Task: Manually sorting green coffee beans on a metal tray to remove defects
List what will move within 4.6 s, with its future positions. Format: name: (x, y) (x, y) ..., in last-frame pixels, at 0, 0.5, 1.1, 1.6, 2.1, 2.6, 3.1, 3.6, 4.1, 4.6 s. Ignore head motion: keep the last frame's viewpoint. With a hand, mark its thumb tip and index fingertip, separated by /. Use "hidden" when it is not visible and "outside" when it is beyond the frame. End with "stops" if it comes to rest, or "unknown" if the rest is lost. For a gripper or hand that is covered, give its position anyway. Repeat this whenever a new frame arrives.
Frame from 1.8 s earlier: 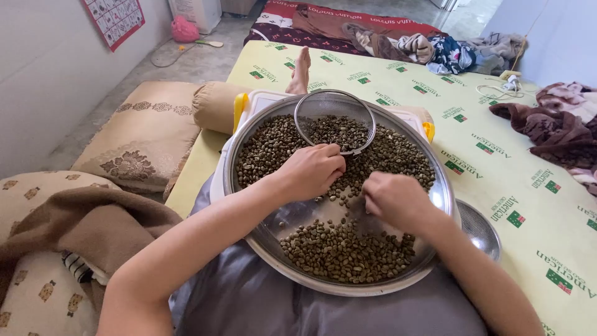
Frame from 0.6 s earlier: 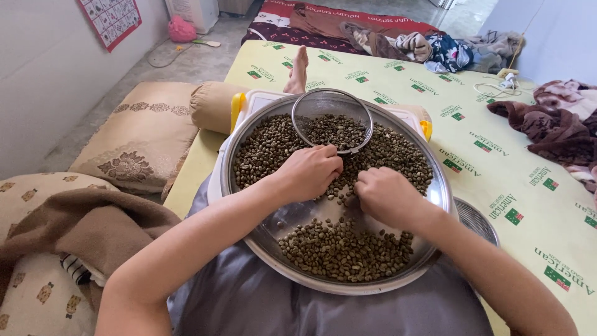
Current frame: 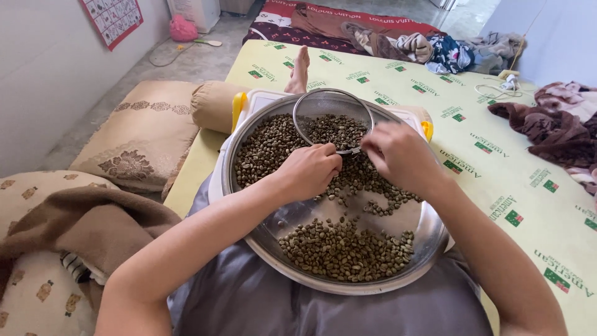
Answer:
green coffee beans: (347, 189) (373, 205) (381, 223) (371, 208) (372, 211) (367, 210) (344, 191) (338, 189) (330, 193) (328, 193)
left hand: (334, 172)/(331, 170) (336, 171)/(332, 171) (336, 173)/(333, 172) (335, 173)/(333, 173) (334, 173)/(333, 173) (334, 174)/(333, 172) (335, 173)/(332, 171) (322, 181)/(321, 182) (315, 201)/(313, 192) (313, 198)/(311, 193)
right hand: (368, 148)/(365, 144) (389, 203)/(371, 198) (401, 220)/(385, 219) (383, 202)/(374, 202) (390, 210)/(379, 206) (373, 206)/(376, 206) (366, 173)/(373, 171) (350, 165)/(352, 164) (347, 199)/(346, 197) (342, 192)/(336, 188)

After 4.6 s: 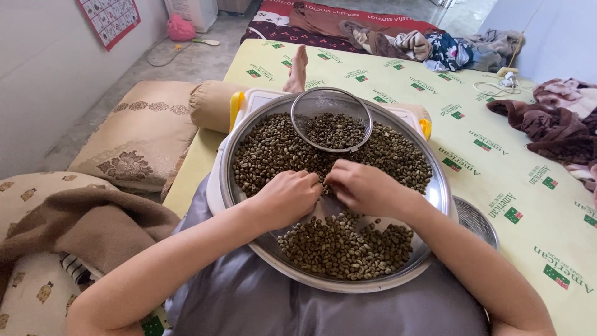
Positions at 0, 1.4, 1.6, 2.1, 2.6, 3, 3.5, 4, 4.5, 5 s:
green coffee beans: (326, 191) (323, 193) (323, 191) (320, 192) (319, 195) (323, 198) (324, 180) (325, 179) (324, 184) (321, 182)
left hand: (311, 197)/(309, 191) (311, 170)/(315, 163) (308, 120)/(315, 119) (306, 187)/(308, 186) (305, 197)/(309, 196) (306, 206)/(315, 210) (312, 183)/(311, 181) (315, 188)/(310, 183) (319, 184)/(312, 183) (315, 132)/(311, 133)
right hand: (341, 190)/(334, 187) (340, 198)/(336, 200) (344, 180)/(336, 182) (335, 191)/(337, 188) (326, 191)/(331, 189) (328, 188)/(331, 188) (338, 159)/(343, 155) (336, 184)/(334, 183) (329, 189)/(333, 189) (326, 188)/(331, 185)

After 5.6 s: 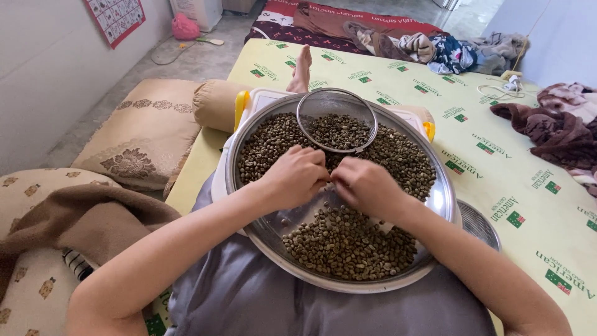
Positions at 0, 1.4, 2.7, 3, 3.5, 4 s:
green coffee beans: (329, 182) (332, 174) (347, 177) (344, 177) (336, 177) (332, 177)
left hand: (323, 184)/(322, 181) (318, 135)/(316, 133) (336, 173)/(330, 175) (325, 141)/(327, 144) (323, 152)/(327, 154) (321, 180)/(317, 175)
right hand: (338, 182)/(339, 182) (349, 150)/(354, 149) (355, 168)/(354, 164) (356, 163)/(354, 160) (341, 188)/(346, 183) (341, 186)/(338, 175)

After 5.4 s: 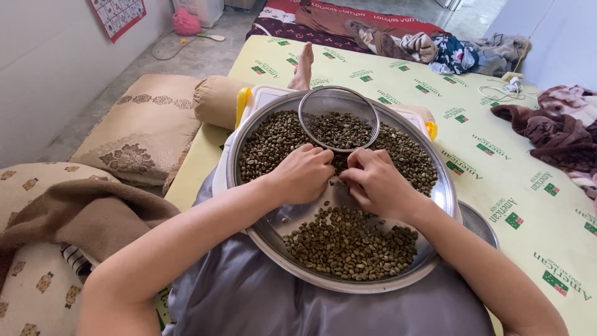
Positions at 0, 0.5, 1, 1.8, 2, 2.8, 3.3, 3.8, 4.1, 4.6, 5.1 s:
green coffee beans: (336, 177) (338, 177) (340, 178) (340, 174) (340, 173) (337, 169) (352, 180) (342, 170) (323, 175) (319, 177) (328, 170)
left hand: (323, 179)/(322, 174) (332, 186)/(329, 183) (333, 177)/(330, 175) (328, 184)/(324, 179) (327, 185)/(325, 182) (321, 129)/(317, 123) (337, 186)/(334, 179) (330, 160)/(328, 154) (322, 158)/(319, 153) (317, 162)/(313, 160) (317, 157)/(315, 157)
right hand: (348, 184)/(346, 180) (343, 187)/(346, 184) (340, 184)/(349, 183) (348, 182)/(352, 180) (348, 186)/(353, 183) (346, 179)/(352, 172) (366, 131)/(367, 130) (351, 155)/(352, 153) (336, 170)/(338, 168) (322, 179)/(329, 181) (351, 136)/(354, 133)

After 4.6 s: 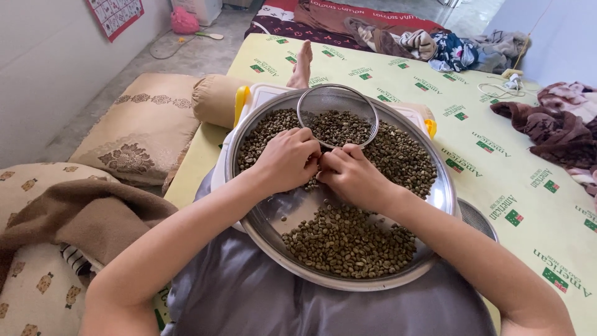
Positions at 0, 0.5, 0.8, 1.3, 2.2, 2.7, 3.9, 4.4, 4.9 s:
green coffee beans: (317, 175) (327, 168) (332, 168) (356, 189) (354, 193) (356, 183) (351, 173) (358, 179) (360, 184)
left hand: (315, 160)/(311, 158) (315, 155)/(313, 155) (317, 159)/(315, 159) (341, 187)/(340, 186) (340, 181)/(339, 179) (324, 128)/(328, 122) (336, 149)/(335, 147) (339, 182)/(343, 181) (339, 185)/(349, 190)
right hand: (321, 177)/(328, 179) (349, 134)/(352, 131) (366, 137)/(370, 135) (370, 202)/(367, 197) (377, 204)/(363, 202) (361, 189)/(362, 187) (372, 136)/(372, 132) (379, 188)/(368, 183) (380, 191)/(370, 187)

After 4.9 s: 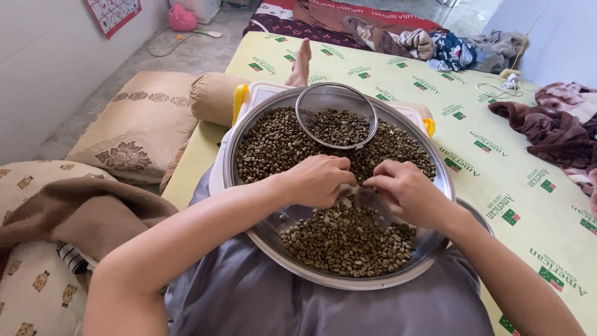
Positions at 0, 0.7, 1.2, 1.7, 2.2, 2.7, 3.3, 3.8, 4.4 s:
green coffee beans: (359, 182) (359, 198) (357, 211) (358, 217) (349, 227) (344, 232) (328, 235) (355, 178) (361, 184)
left hand: (338, 183)/(348, 188) (341, 195)/(353, 202) (343, 200)/(355, 210) (343, 201)/(352, 211) (332, 210)/(332, 209) (309, 212)/(304, 205) (309, 227)/(309, 225) (329, 190)/(335, 189) (342, 184)/(345, 183)
right hand: (379, 190)/(369, 186) (360, 194)/(370, 191) (362, 137)/(368, 137) (376, 207)/(367, 202) (374, 210)/(363, 209) (370, 204)/(354, 203) (385, 189)/(380, 187) (379, 198)/(372, 194) (381, 201)/(372, 194)

